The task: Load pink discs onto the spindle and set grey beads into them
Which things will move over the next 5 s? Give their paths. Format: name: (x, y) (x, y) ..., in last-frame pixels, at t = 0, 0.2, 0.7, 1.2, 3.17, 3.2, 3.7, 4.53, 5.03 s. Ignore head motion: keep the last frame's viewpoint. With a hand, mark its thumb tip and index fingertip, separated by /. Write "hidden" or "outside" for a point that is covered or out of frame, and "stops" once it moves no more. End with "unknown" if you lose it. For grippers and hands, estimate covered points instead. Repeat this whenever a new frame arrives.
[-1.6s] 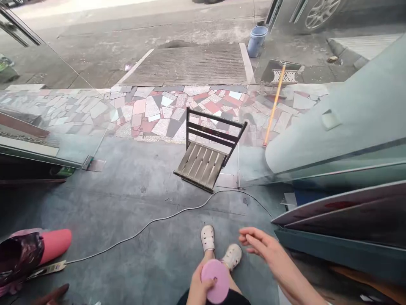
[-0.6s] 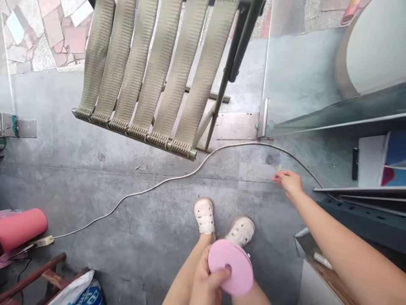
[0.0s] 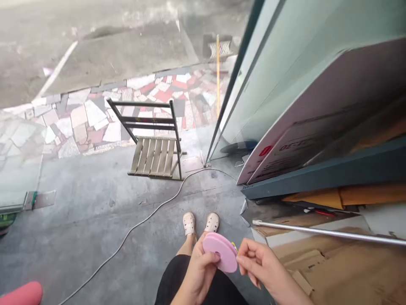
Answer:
pink foam spool disc: (220, 252) outside hidden hidden hidden hidden hidden hidden hidden
left hand: (220, 256)/(219, 244) outside unknown
right hand: (233, 254)/(240, 264) outside unknown

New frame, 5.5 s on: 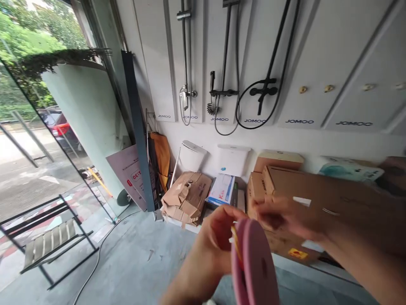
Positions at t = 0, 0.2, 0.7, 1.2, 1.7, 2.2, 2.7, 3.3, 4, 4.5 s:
pink foam spool disc: (254, 267) (324, 253) hidden hidden hidden hidden hidden hidden hidden hidden
left hand: (269, 258)/(250, 228) (327, 256)/(302, 226) unknown

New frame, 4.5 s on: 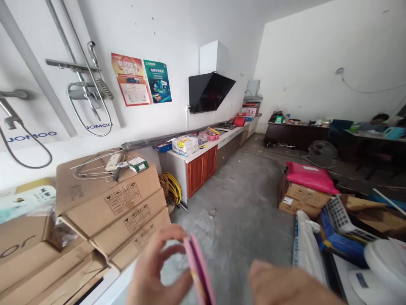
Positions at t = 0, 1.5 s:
right hand: outside (290, 263)/(296, 265)

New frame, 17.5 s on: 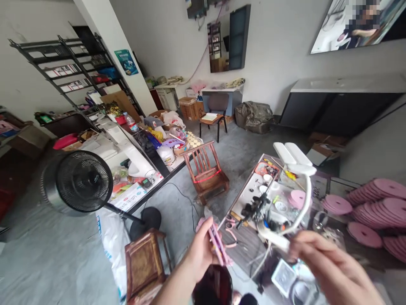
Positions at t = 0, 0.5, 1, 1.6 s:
pink foam spool disc: (218, 243) (199, 284) (191, 295) (196, 297)
left hand: (208, 222)/(217, 231) (195, 241)/(205, 270) (191, 250)/(203, 292) (198, 251)/(208, 294)

